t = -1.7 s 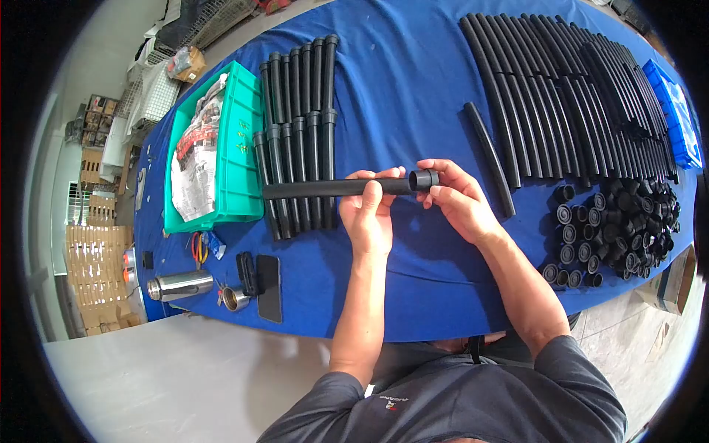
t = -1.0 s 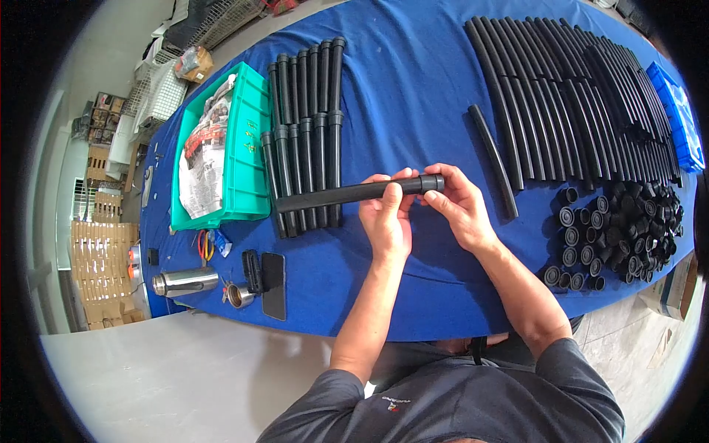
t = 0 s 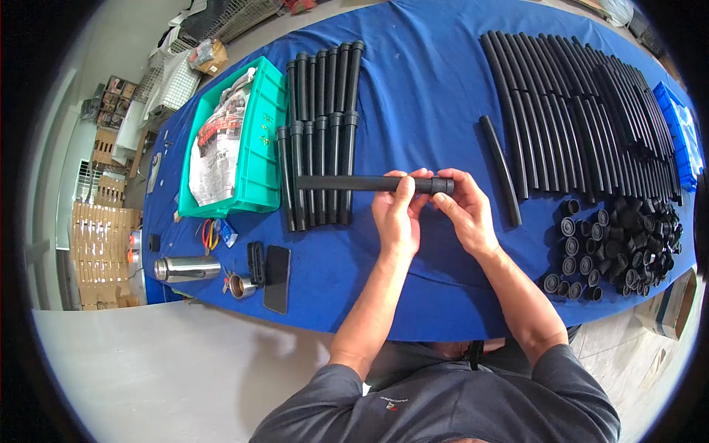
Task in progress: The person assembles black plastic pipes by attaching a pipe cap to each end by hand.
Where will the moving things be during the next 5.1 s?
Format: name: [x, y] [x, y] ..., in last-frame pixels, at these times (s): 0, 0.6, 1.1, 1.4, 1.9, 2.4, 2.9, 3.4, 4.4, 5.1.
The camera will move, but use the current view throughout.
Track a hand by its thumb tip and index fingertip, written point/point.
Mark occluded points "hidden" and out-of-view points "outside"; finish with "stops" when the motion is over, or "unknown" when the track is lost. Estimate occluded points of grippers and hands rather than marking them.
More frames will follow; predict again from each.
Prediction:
black plastic pipe: [368, 184] [381, 179] [384, 183] [383, 183] [381, 182] [378, 177] [374, 179] [381, 175] [375, 181] [377, 181]
black pipe cap: [442, 186] [452, 197] [451, 199] [449, 201] stops
left hand: [406, 179]/[404, 171] [376, 172]/[370, 165] [376, 176]/[367, 168] [372, 176]/[369, 168] [383, 179]/[375, 165] [393, 177]/[382, 159] [390, 179]/[379, 163] [391, 175]/[386, 165] [388, 176]/[382, 166] [384, 175]/[380, 167]
right hand: [436, 197]/[438, 175] [430, 203]/[435, 186] [431, 207]/[438, 186] [431, 208]/[436, 189] [425, 211]/[434, 188] [427, 206]/[437, 187] [425, 212]/[432, 192] [428, 204]/[435, 185] [426, 207]/[430, 188] [427, 209]/[425, 193]

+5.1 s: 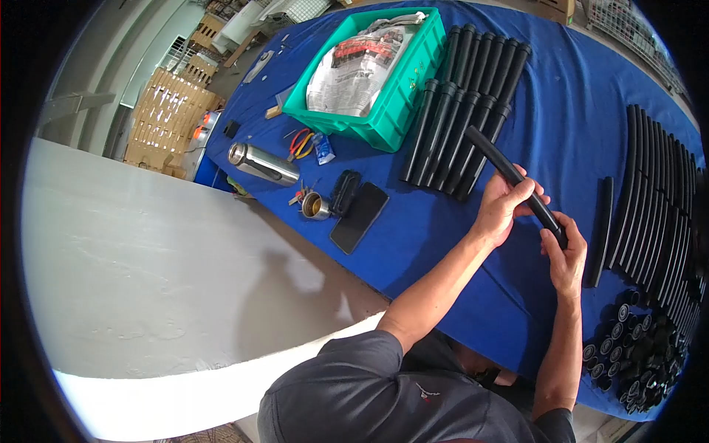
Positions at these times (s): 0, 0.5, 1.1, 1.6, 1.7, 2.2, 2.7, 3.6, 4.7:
black plastic pipe: [517, 181] [516, 179] [520, 186] [516, 183] [518, 184] [519, 182] [518, 186] [519, 198] [531, 85]
black pipe cap: [561, 237] [555, 236] [558, 239] [558, 236] [559, 237] [559, 236] [563, 234] [566, 232] [547, 55]
left hand: [530, 180]/[525, 170] [529, 179]/[524, 159] [522, 176]/[517, 156] [522, 175]/[519, 160] [525, 177]/[522, 164] [521, 177]/[518, 159] [526, 177]/[523, 160] [537, 204]/[552, 157] [540, 83]/[541, 61]

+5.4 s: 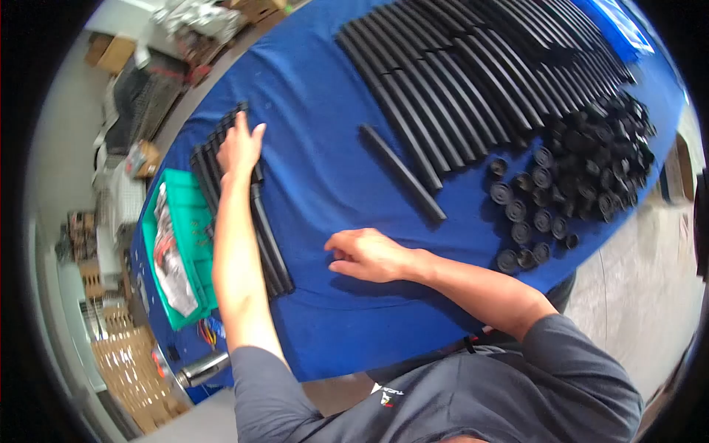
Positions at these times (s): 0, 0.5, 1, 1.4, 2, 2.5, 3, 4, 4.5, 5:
black plastic pipe: [403, 173] [403, 173] [403, 173] [403, 173] [404, 174] [323, 209] [333, 296] [277, 316] [279, 245] [307, 217]
black pipe cap: [507, 261] [507, 261] [493, 249] [333, 197] [333, 196] [333, 196] [333, 196] [333, 196] [333, 196] [351, 201]
left hand: [261, 125]/[241, 114] [500, 264]/[488, 243] [495, 254]/[485, 235] [342, 201]/[322, 175] [406, 170]/[403, 158] [318, 199]/[309, 177] [328, 309]/[313, 293] [294, 304]/[282, 301] [296, 232]/[296, 225] [327, 216]/[332, 213]
right hand: [336, 268]/[334, 249] [348, 281]/[349, 273] [342, 275]/[350, 270] [344, 276]/[348, 268] [349, 271]/[352, 266] [342, 280]/[342, 266] [353, 316]/[317, 302] [344, 305]/[311, 282] [342, 211]/[340, 222] [344, 210]/[345, 182]

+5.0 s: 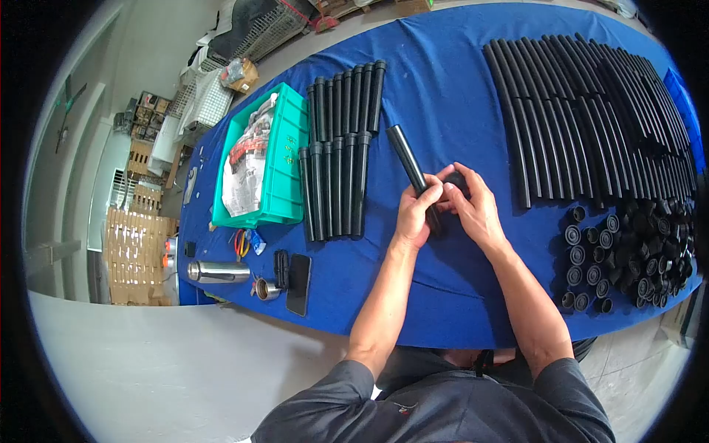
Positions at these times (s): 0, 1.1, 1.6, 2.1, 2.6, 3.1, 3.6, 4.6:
black plastic pipe: [415, 177] [392, 194] [389, 193] [385, 185] [390, 182] [393, 184] [398, 175] [404, 179]
black pipe cap: [454, 184] [471, 193] [465, 185] [459, 185] [460, 188] [460, 187] [462, 185] [467, 192]
left hand: [436, 184]/[439, 184] [379, 185]/[417, 191] [367, 198]/[395, 177] [408, 181]/[407, 172] [413, 180]/[415, 171] [413, 180]/[418, 173] [415, 170]/[420, 164] [404, 170]/[407, 167]
right hand: [449, 187]/[457, 166] [474, 199]/[467, 172] [457, 195]/[465, 172] [451, 194]/[449, 175] [448, 198]/[450, 179] [448, 197]/[449, 178] [450, 195]/[454, 179] [448, 198]/[456, 180]

